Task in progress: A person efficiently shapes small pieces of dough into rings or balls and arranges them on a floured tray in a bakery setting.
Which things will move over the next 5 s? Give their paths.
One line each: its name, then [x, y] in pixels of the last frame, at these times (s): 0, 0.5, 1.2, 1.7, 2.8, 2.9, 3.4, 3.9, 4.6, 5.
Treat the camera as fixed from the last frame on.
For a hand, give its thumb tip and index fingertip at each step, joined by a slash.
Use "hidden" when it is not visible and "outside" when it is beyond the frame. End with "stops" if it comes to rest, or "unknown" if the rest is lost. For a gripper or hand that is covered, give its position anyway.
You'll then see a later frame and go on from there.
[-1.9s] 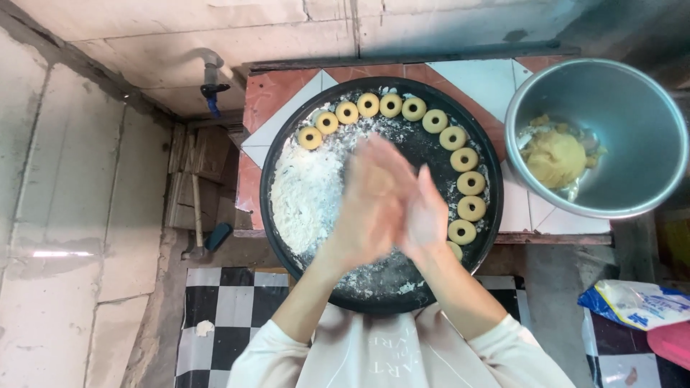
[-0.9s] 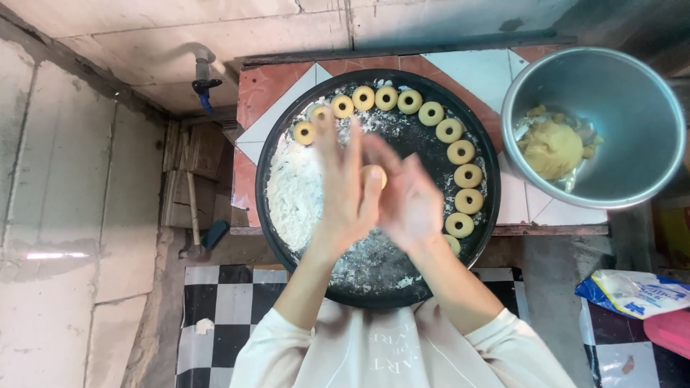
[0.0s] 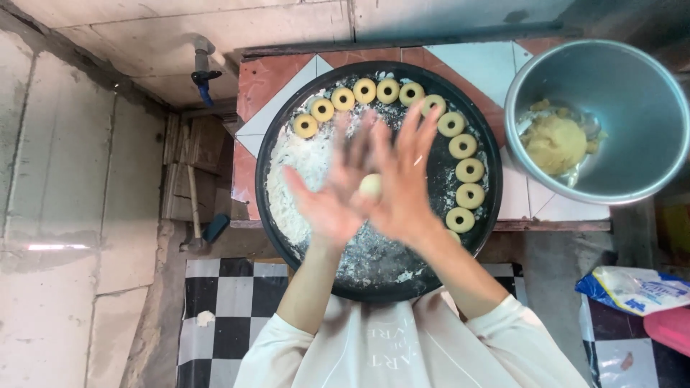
small piece of yellow dough: [371, 186] [347, 206] [344, 216] [363, 204] [360, 202] [348, 212] [353, 210] [359, 209] [364, 205] [350, 201]
left hand: [285, 174]/[346, 118] [290, 169]/[337, 113] [282, 175]/[338, 119] [262, 173]/[331, 119] [279, 179]/[344, 128] [267, 177]/[330, 122] [332, 182]/[374, 143] [295, 174]/[310, 117] [295, 177]/[360, 132] [275, 181]/[335, 126]
right hand: [344, 205]/[373, 123] [316, 256]/[320, 193] [312, 262]/[311, 194] [322, 218]/[351, 138] [318, 210]/[352, 138] [308, 229]/[336, 161] [325, 226]/[342, 161] [352, 202]/[371, 132] [334, 217]/[337, 153] [331, 207]/[323, 158]

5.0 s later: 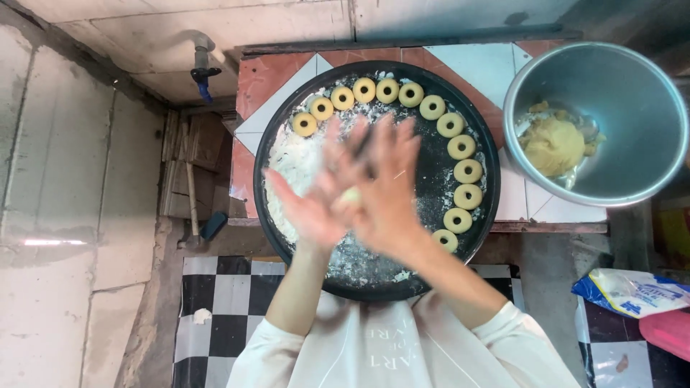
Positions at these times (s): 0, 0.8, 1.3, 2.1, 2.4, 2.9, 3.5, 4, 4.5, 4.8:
small piece of yellow dough: [349, 199] [357, 200] [361, 201] hidden hidden [360, 213] [358, 213] [352, 213] [338, 195] [342, 194]
left hand: [274, 179]/[335, 124] [300, 186]/[349, 124] [323, 168]/[366, 139] [322, 166]/[374, 134] [269, 170]/[325, 121] [311, 169]/[364, 140] [323, 175]/[367, 146] [307, 178]/[349, 142] [284, 159]/[333, 124] [298, 166]/[341, 137]
right hand: [330, 205]/[322, 156] [360, 162]/[364, 95] [372, 160]/[377, 112] [330, 172]/[341, 116] [309, 227]/[296, 162] [364, 176]/[362, 111] [358, 165]/[368, 118] [340, 161]/[350, 116] [329, 206]/[334, 173] [337, 205]/[335, 193]

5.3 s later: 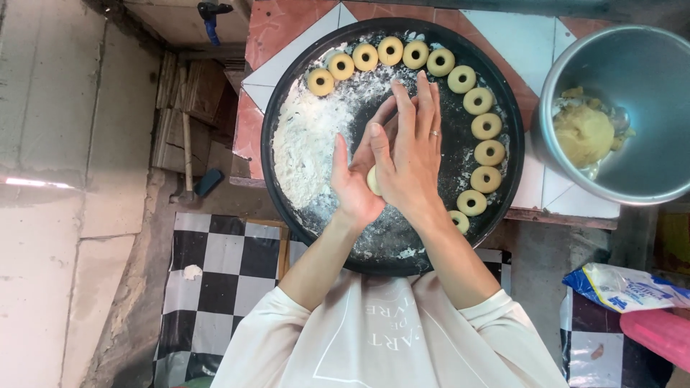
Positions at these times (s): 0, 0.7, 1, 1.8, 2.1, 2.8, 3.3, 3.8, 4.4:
small piece of yellow dough: [376, 180] [376, 169] [394, 162] [381, 182] [377, 198] [360, 205] [331, 197] [245, 205] [276, 181]
left hand: [332, 135]/[390, 98] [330, 124]/[368, 86] [414, 199]/[404, 127] [412, 179]/[400, 166] [411, 191]/[399, 181] [391, 202]/[371, 185] [330, 192]/[332, 178] [255, 200]/[241, 184] [248, 175]/[272, 156]
right hand: [395, 123]/[408, 83] [363, 179]/[378, 150] [395, 162]/[410, 133] [375, 179]/[390, 144] [367, 205]/[388, 159] [349, 213]/[362, 164] [353, 172]/[344, 154] [313, 178]/[316, 169] [314, 165]/[317, 163]

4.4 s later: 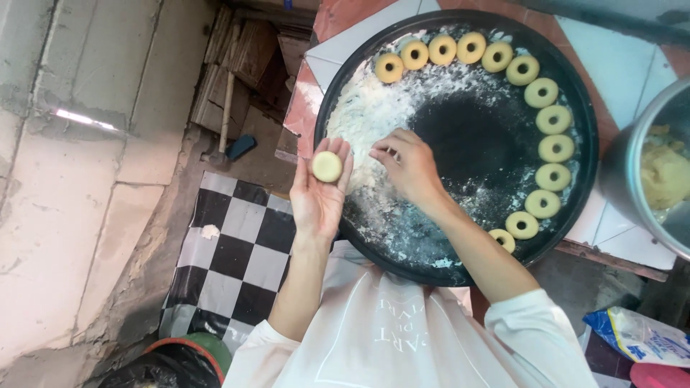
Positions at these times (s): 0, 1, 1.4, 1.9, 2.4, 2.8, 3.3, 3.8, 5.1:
small piece of yellow dough: [327, 166] [381, 163] [389, 161] [389, 171] [390, 175] [390, 173] [390, 164] [398, 164] [418, 148]
left hand: [301, 155]/[327, 140] [356, 148]/[386, 139] [364, 150]/[390, 138] [363, 135]/[401, 120] [383, 152]/[411, 120] [371, 139]/[421, 124] [384, 137]/[434, 127] [404, 129]/[444, 128] [445, 138]/[444, 113]
right hand: [368, 156]/[371, 155] [405, 165]/[396, 166] [391, 178]/[393, 163] [394, 188]/[394, 174] [405, 192]/[393, 181] [409, 196]/[395, 183] [407, 188]/[398, 178] [404, 182]/[396, 170] [415, 205]/[401, 149]

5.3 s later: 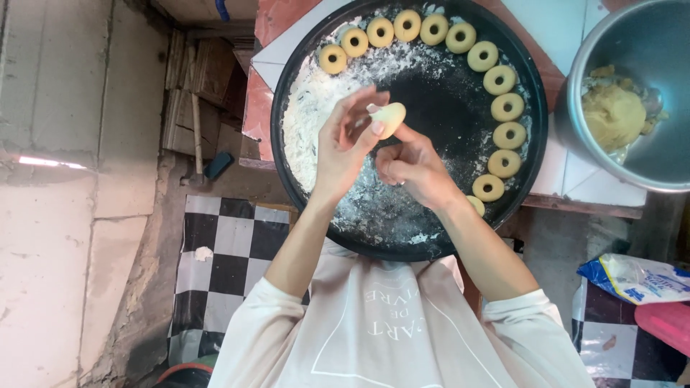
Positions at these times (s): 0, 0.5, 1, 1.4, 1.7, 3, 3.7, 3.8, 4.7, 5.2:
small piece of yellow dough: [387, 120] [354, 110] [302, 148] [316, 151] [323, 153] [355, 143] [364, 138] [374, 145] [426, 144] [417, 138]
left hand: [385, 123]/[375, 88] [356, 112]/[353, 86] [265, 118]/[295, 103] [275, 116]/[313, 95] [297, 119]/[333, 98] [329, 115]/[368, 102] [371, 128]/[384, 104] [386, 135]/[399, 103] [428, 156]/[436, 126] [427, 154]/[430, 109]
right hand: [384, 171]/[366, 116] [382, 171]/[370, 129] [323, 186]/[324, 161] [352, 167]/[346, 165] [334, 172]/[326, 163] [360, 177]/[367, 152] [374, 155]/[360, 169] [392, 147]/[373, 163] [485, 123]/[408, 145] [471, 122]/[402, 145]

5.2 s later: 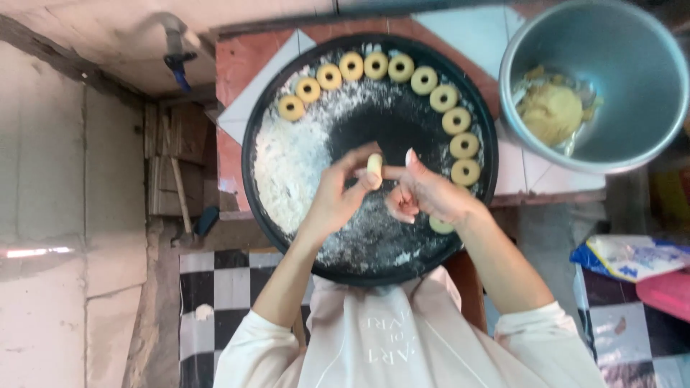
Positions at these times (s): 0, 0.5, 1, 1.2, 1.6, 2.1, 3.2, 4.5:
small piece of yellow dough: [374, 171] [373, 178] [366, 184] [364, 180] [359, 172] [344, 171] [353, 178] [354, 165]
left hand: [385, 184]/[378, 145] [384, 193]/[384, 150] [379, 195]/[378, 167] [377, 194]/[373, 158] [367, 189]/[362, 149] [312, 162]/[350, 144] [370, 197]/[354, 154] [343, 167]/[351, 148]
right hand: [417, 150]/[365, 178] [411, 151]/[359, 178] [392, 155]/[354, 185] [377, 163]/[369, 214] [374, 164]/[371, 210] [350, 203]/[347, 165] [381, 173]/[354, 177] [358, 185]/[357, 171]

